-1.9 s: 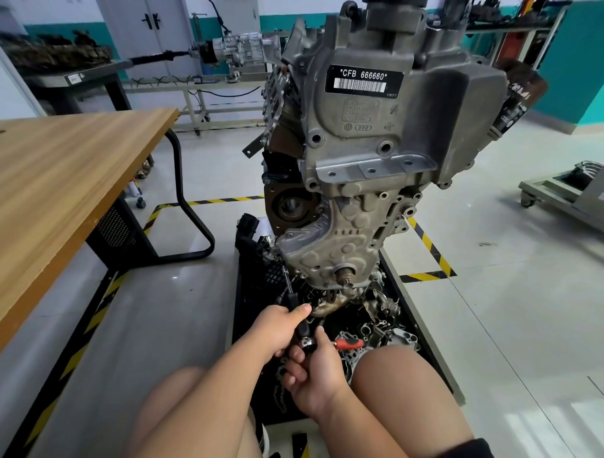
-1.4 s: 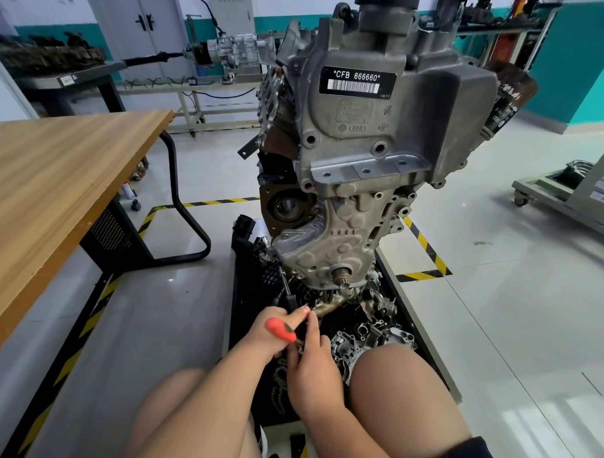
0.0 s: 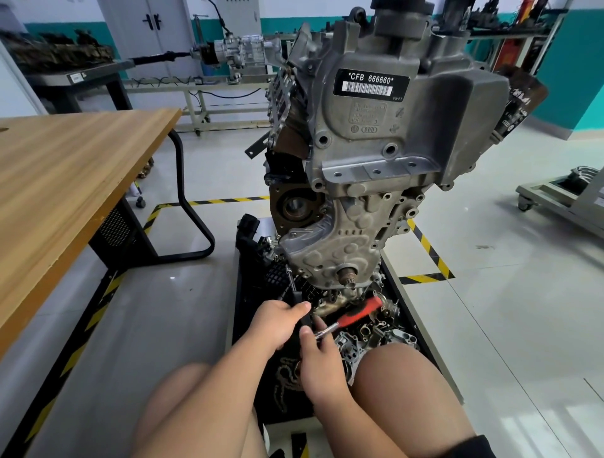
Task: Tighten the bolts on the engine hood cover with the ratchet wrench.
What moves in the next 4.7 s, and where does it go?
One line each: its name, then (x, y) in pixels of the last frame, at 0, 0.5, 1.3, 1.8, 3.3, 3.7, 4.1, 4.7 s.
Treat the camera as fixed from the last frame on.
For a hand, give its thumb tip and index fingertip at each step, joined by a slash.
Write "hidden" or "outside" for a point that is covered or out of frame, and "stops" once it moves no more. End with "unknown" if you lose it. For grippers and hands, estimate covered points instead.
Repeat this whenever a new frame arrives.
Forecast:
left hand: (308, 303)/(291, 322) (307, 301)/(290, 321) (312, 301)/(297, 323) (310, 306)/(292, 327) (309, 306)/(291, 326) (310, 309)/(291, 327) (289, 279)/(285, 302) (289, 259)/(284, 270)
right hand: (304, 327)/(302, 315) (304, 325)/(297, 326) (318, 321)/(300, 350) (293, 332)/(306, 351) (300, 325)/(300, 357) (291, 335)/(306, 342) (313, 319)/(297, 340) (305, 323)/(302, 331)

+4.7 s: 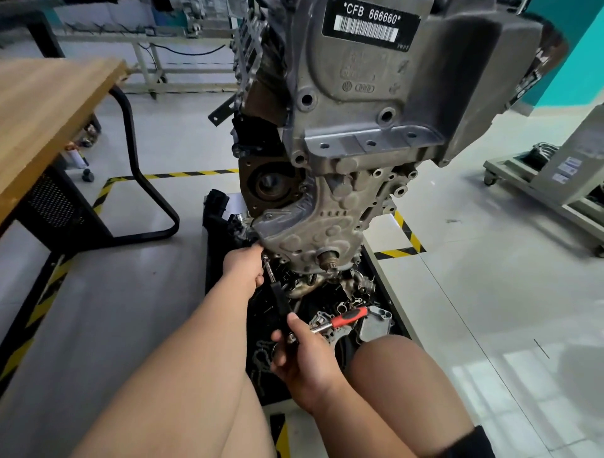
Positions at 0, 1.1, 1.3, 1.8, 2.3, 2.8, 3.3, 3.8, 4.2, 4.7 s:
red-handled ratchet wrench with extension: (310, 330) (310, 327) (308, 328) (293, 338) (283, 333) (288, 330) (293, 325) (291, 328) (290, 336) (288, 324)
left hand: (263, 242)/(258, 256) (260, 241)/(256, 254) (257, 240)/(254, 254) (262, 246)/(257, 255) (264, 252)/(264, 261) (282, 292)/(274, 310) (283, 290)/(271, 309) (289, 290)/(280, 313) (282, 296)/(261, 320) (288, 290)/(277, 317)
right hand: (284, 316)/(282, 326) (288, 315)/(283, 314) (285, 316)/(281, 315) (267, 324)/(264, 317) (264, 323)/(265, 310) (298, 311)/(269, 323) (276, 328)/(287, 309) (298, 315)/(267, 334) (279, 331)/(270, 348) (281, 323)/(287, 311)

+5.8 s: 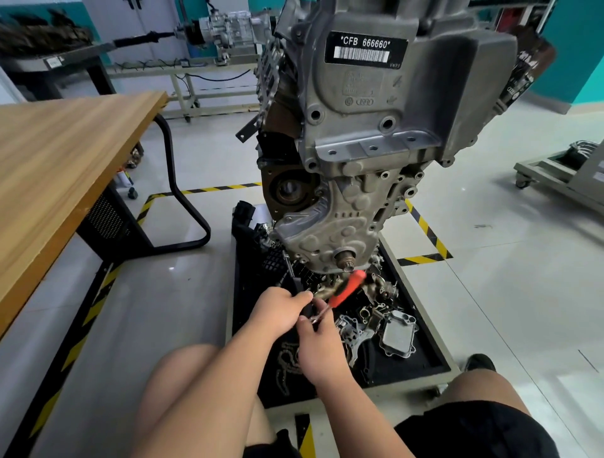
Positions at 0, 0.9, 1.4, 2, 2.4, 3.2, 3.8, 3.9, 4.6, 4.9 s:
red-handled ratchet wrench with extension: (315, 319) (303, 324) (315, 320) (307, 325) (307, 326) (306, 320) (306, 323) (305, 324) (303, 322) (323, 319)
right hand: (302, 316)/(310, 296) (305, 318)/(286, 327) (301, 315)/(297, 314) (314, 315)/(293, 334) (310, 318)/(293, 330) (295, 322)/(300, 305) (311, 314)/(288, 326) (309, 314)/(290, 326) (295, 320)/(315, 287) (315, 309)/(313, 320)

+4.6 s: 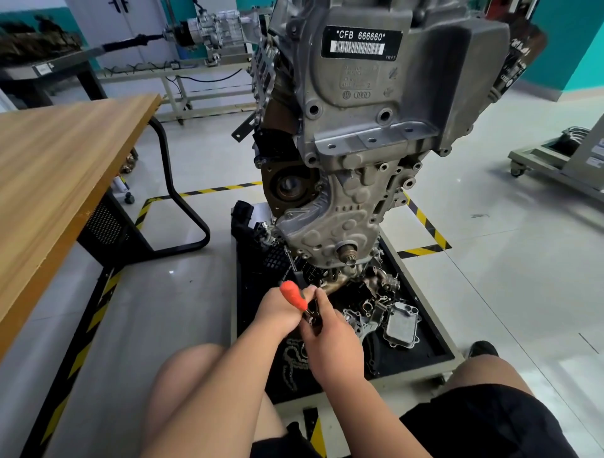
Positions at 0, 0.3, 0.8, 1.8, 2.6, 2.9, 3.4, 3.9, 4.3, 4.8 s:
red-handled ratchet wrench with extension: (309, 316) (328, 312) (311, 321) (305, 311) (296, 314) (295, 308) (304, 309) (301, 304) (306, 313) (400, 261)
handful of small metal bolts: hidden hidden hidden hidden hidden hidden hidden hidden (263, 296) (299, 285)
left hand: (312, 285)/(300, 311) (309, 283)/(297, 310) (308, 287)/(303, 311) (298, 285)/(295, 309) (290, 282)/(287, 306) (291, 285)/(290, 305) (283, 281)/(286, 299) (281, 280)/(286, 296) (258, 293)/(268, 281) (304, 270)/(312, 272)
right hand: (301, 314)/(319, 281) (320, 303)/(319, 314) (313, 310)/(298, 324) (306, 301)/(292, 309) (296, 315)/(306, 292) (286, 314)/(286, 283) (280, 315)/(278, 301) (283, 309)/(297, 281) (287, 321)/(290, 292) (391, 266)/(381, 254)

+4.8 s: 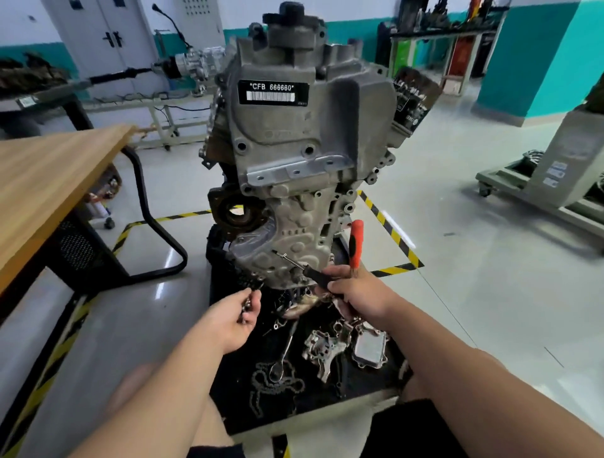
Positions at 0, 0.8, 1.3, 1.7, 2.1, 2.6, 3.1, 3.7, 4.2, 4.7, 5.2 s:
red-handled ratchet wrench with extension: (338, 280) (354, 295) (346, 296) (391, 304) (381, 304) (381, 311) (372, 309) (366, 321) (368, 325) (363, 320) (355, 322)
handful of small metal bolts: (246, 306) (284, 305) (316, 325) (315, 310) hidden hidden hidden hidden hidden hidden hidden
left hand: (253, 291)/(259, 293) (290, 296)/(298, 288) (314, 320)/(323, 312) (322, 289)/(327, 298) (340, 276)/(346, 285) (340, 270)/(346, 277) (337, 273)/(345, 278) (356, 297)/(354, 310) (357, 299)/(353, 313) (356, 296)/(351, 315) (356, 302)/(349, 319)
right hand: (329, 285)/(321, 274) (338, 300)/(327, 287) (336, 299)/(320, 290) (374, 301)/(371, 292) (367, 301)/(365, 293) (365, 304)/(361, 297) (362, 306)/(360, 296) (372, 298)/(353, 311) (356, 318)/(355, 328) (358, 313)/(345, 324) (355, 314)/(347, 332)

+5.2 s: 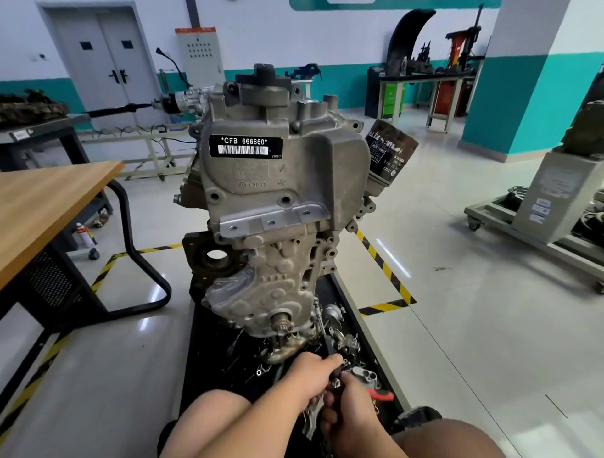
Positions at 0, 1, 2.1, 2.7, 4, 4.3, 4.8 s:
red-handled ratchet wrench with extension: (338, 381) (345, 377) (347, 375) (346, 370) (348, 363) (342, 372) (347, 364)
right hand: (338, 370)/(327, 395) (343, 373)/(336, 384) (345, 371)/(336, 382) (339, 372)/(341, 349) (341, 365)/(342, 351) (340, 366)/(335, 385) (342, 368)/(344, 354)

